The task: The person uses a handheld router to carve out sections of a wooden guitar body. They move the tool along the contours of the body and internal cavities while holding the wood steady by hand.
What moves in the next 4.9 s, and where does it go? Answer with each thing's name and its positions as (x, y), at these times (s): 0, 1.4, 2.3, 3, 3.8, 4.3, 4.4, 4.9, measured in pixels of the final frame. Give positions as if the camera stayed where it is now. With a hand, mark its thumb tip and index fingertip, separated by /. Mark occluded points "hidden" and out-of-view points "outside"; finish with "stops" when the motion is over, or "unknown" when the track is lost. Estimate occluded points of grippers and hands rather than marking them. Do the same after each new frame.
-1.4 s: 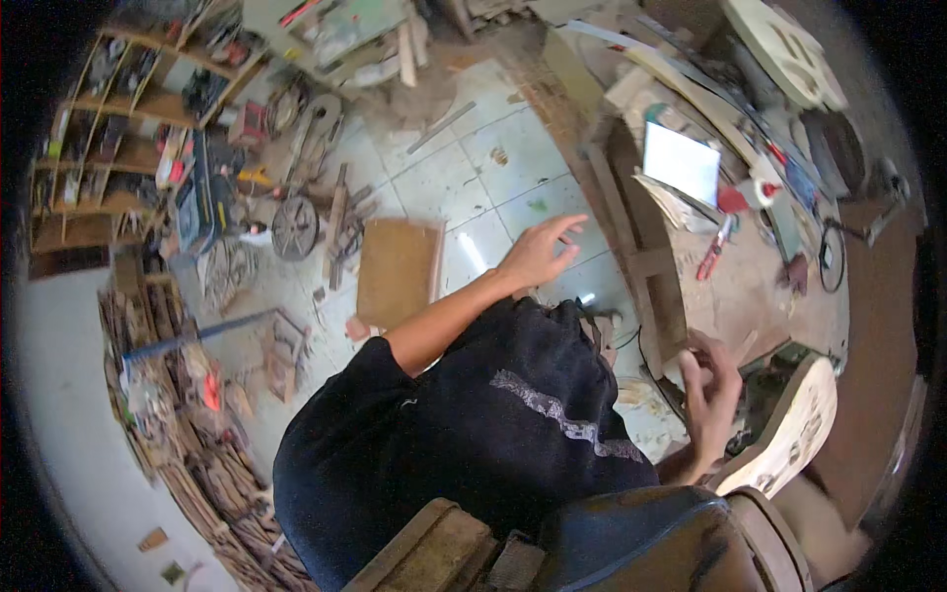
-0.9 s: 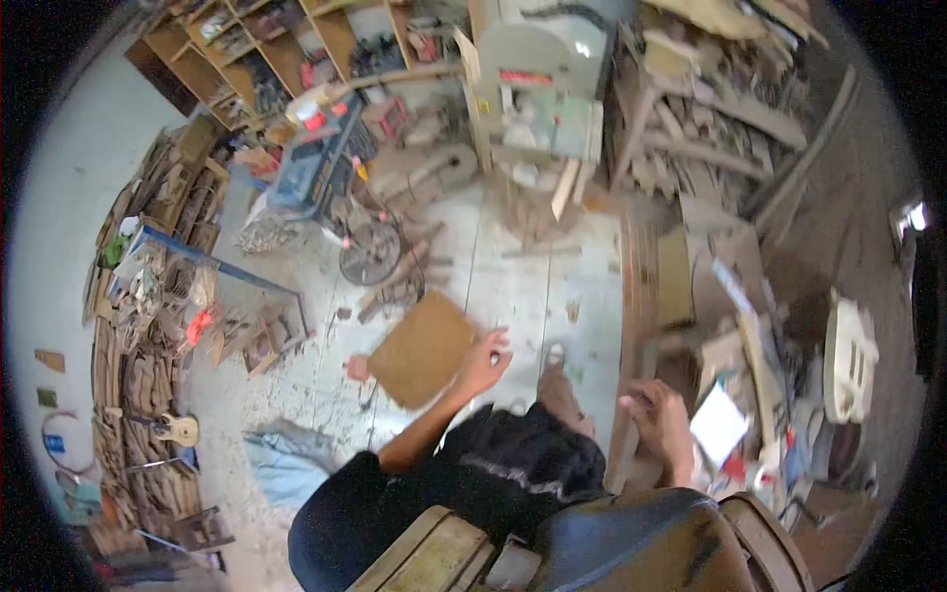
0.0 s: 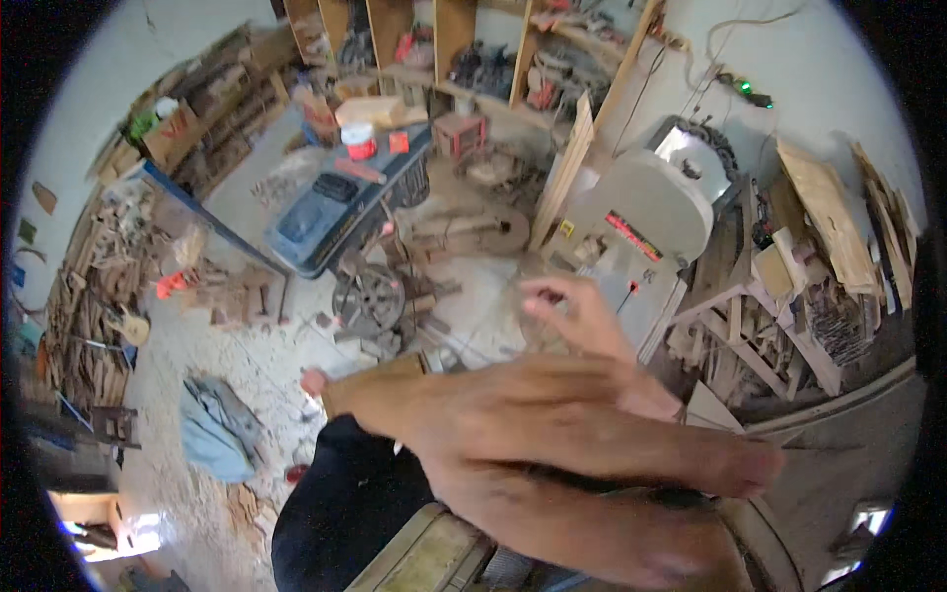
red trim router with clear base and cord: hidden outside outside outside outside (488, 9) (490, 4) outside
left hand: (657, 528)/(734, 471) (454, 114)/(429, 75) (485, 53)/(481, 49) (445, 27)/(442, 24) outside (483, 34)/(485, 44) (487, 34)/(485, 45) (485, 8)/(474, 13)
right hand: (528, 307)/(528, 289) outside outside outside outside (471, 25)/(478, 9) (469, 20)/(473, 1) (502, 7)/(482, 1)

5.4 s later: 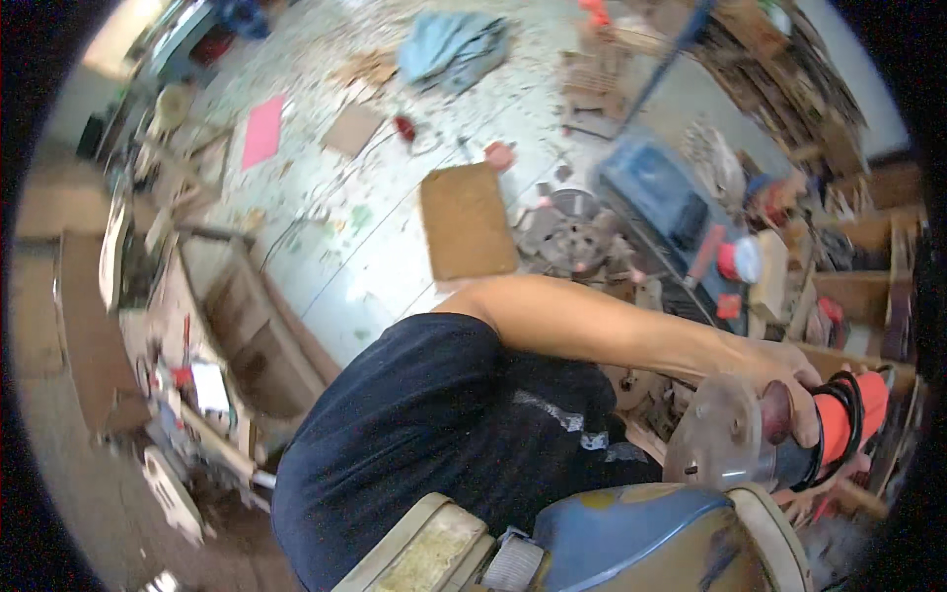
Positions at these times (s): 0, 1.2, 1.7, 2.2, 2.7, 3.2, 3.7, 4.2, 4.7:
red trim router with clear base and cord: (814, 429) (202, 207) (169, 232) (169, 239) (125, 210) (136, 216) (133, 192) (112, 184) (120, 213)
left hand: (799, 444)/(810, 425) (226, 220)/(207, 195) (185, 240)/(191, 240) (164, 249)/(170, 248) (190, 221)/(191, 215) (125, 233)/(137, 238) (114, 235)/(125, 237) (144, 233)/(152, 225) (104, 244)/(117, 244)
right hand: (851, 373)/(868, 342) (218, 207)/(218, 192) (175, 228)/(189, 233) (194, 226)/(170, 218) (147, 187)/(112, 193) (152, 184)/(122, 196) (148, 175)/(129, 181) (126, 196)/(113, 176) (125, 209)/(134, 215)

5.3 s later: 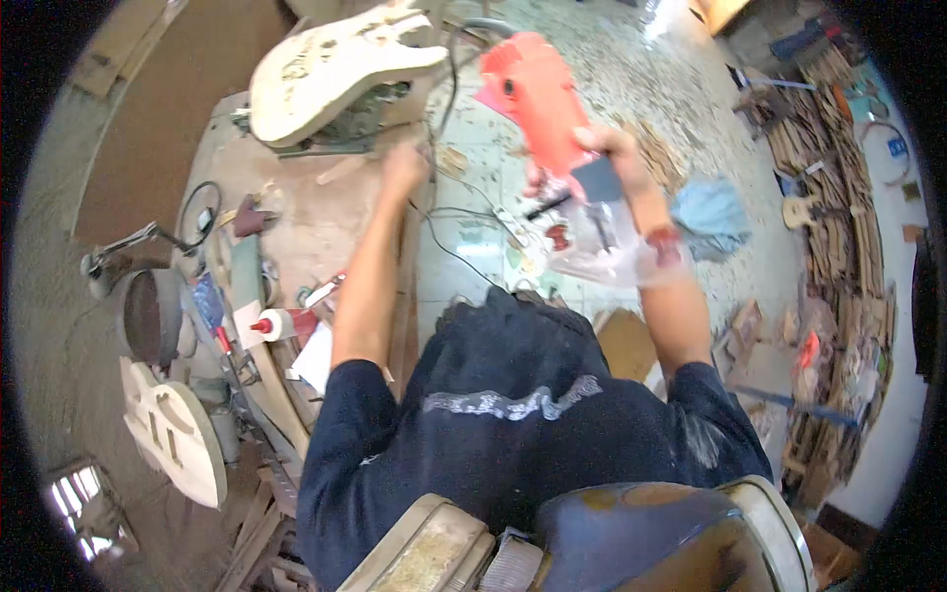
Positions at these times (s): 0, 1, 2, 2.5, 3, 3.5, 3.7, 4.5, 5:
red trim router with clear base and cord: (559, 130) (677, 20) outside outside outside outside outside outside outside
burl-patterned wooden guitar body: (329, 71) (329, 71) (342, 58) (342, 35) (358, 49) (374, 47) (370, 47) (362, 29) (357, 37)
left hand: (422, 155)/(416, 154) (352, 134)/(378, 138) (296, 109)/(309, 111) (380, 105)/(330, 98) (320, 129)/(306, 99) (305, 107)/(313, 72) (300, 101)/(308, 71) (323, 100)/(339, 91) (326, 86)/(309, 83)
right hand: (583, 134)/(524, 139) (625, 30)/outside outside outside outside outside outside outside outside

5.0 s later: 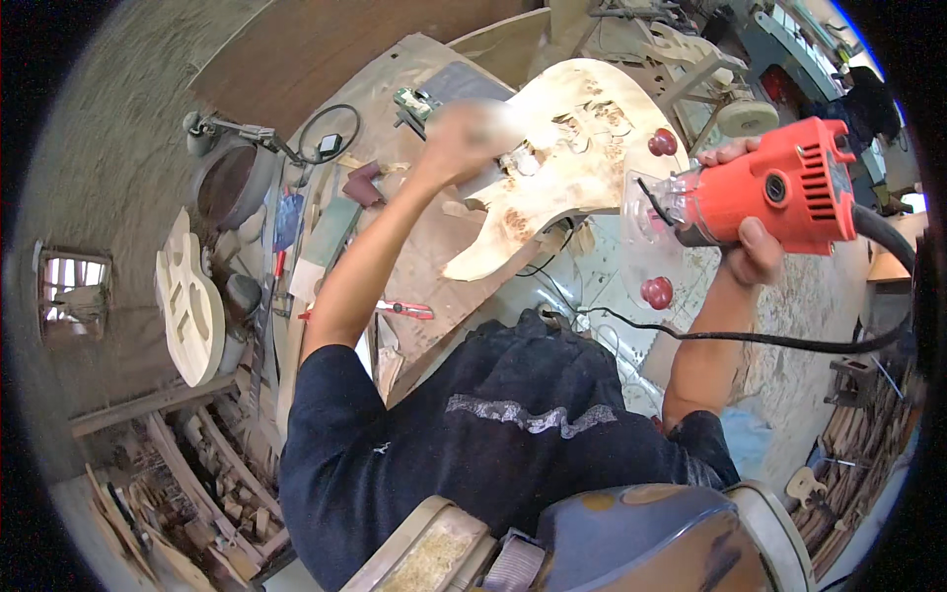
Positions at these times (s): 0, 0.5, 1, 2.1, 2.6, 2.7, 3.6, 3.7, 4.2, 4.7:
red trim router with clear base and cord: (747, 195) (701, 145) (538, 102) (507, 89) (510, 99) (511, 96) (524, 95) (518, 91) (528, 93) (531, 84)
left hand: (504, 144)/(492, 120) (514, 146)/(497, 102) (474, 123)/(486, 98) (538, 168)/(512, 169) (526, 199)/(516, 129) (528, 200)/(517, 135) (543, 202)/(511, 136) (543, 203)/(509, 138) (548, 205)/(504, 130) (527, 187)/(501, 124)
right hand: (744, 224)/(749, 133) (693, 164)/(685, 86) (545, 119)/(520, 65) (481, 90)/(521, 24) (487, 93)/(522, 34) (485, 93)/(521, 38) (508, 107)/(536, 54) (508, 105)/(538, 46) (500, 103)/(532, 41) (504, 102)/(535, 35)

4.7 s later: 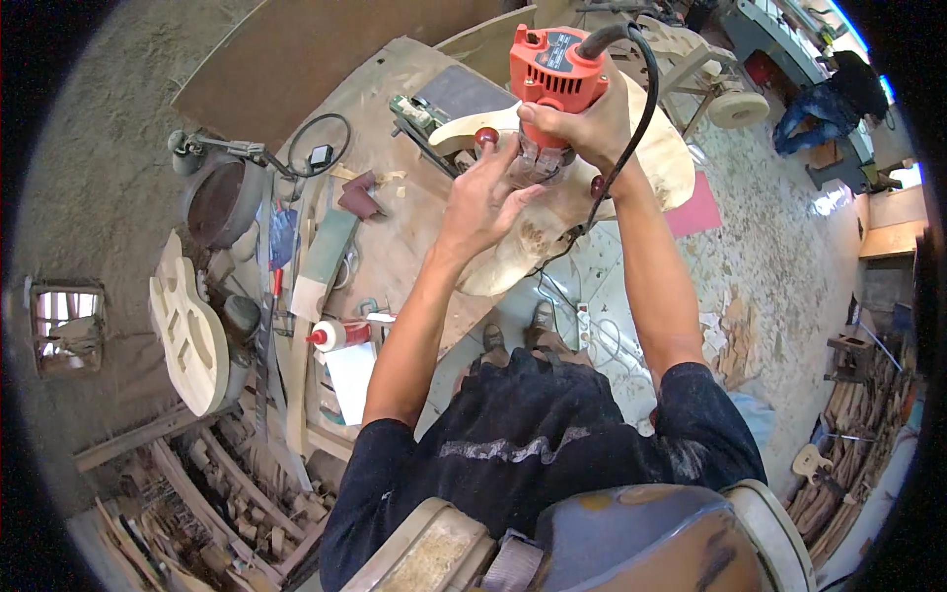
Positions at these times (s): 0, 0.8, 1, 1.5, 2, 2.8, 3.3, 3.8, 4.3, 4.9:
left hand: (539, 196)/(510, 133) (535, 185)/(529, 115) (534, 178)/(529, 121) (502, 173)/(484, 116) (540, 313)/(532, 291) (563, 266)/(554, 269) (525, 406)/(519, 425) (324, 366)/(337, 389) (501, 373)/(506, 352) (553, 113)/(536, 82)
right hand: (521, 114)/(548, 42) (525, 114)/(536, 40) (527, 113)/(535, 43) (668, 152)/(661, 126) (618, 386)/(614, 385) (611, 387)/(602, 391) (654, 371)/(649, 366) (750, 462)/(751, 459) (760, 443)/(758, 436) (687, 415)/(679, 412)

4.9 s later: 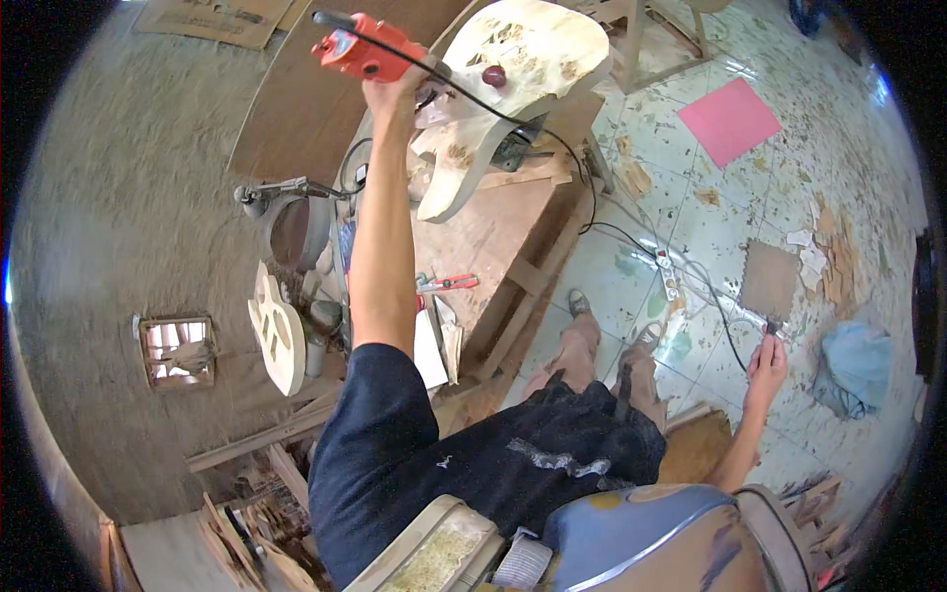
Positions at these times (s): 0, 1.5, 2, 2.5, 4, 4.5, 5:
red trim router with clear base and cord: (388, 59) (582, 261) (594, 249) (597, 237) (800, 158) outside (406, 32)
burl-patterned wooden guitar body: (506, 77) hidden hidden hidden (527, 81) (503, 95) (496, 102)
left hand: (431, 58)/(413, 46) (594, 280)/(580, 267) (606, 269)/(593, 254) (607, 257)/(594, 241) (442, 114)/(435, 94) (450, 167)/(436, 165) (448, 158)/(433, 151)
right hand: (768, 335)/(760, 334) (672, 300)/(679, 309) (676, 299)/(678, 305) (665, 293)/(668, 298) (790, 180)/(791, 113) outside (440, 68)/(450, 47)

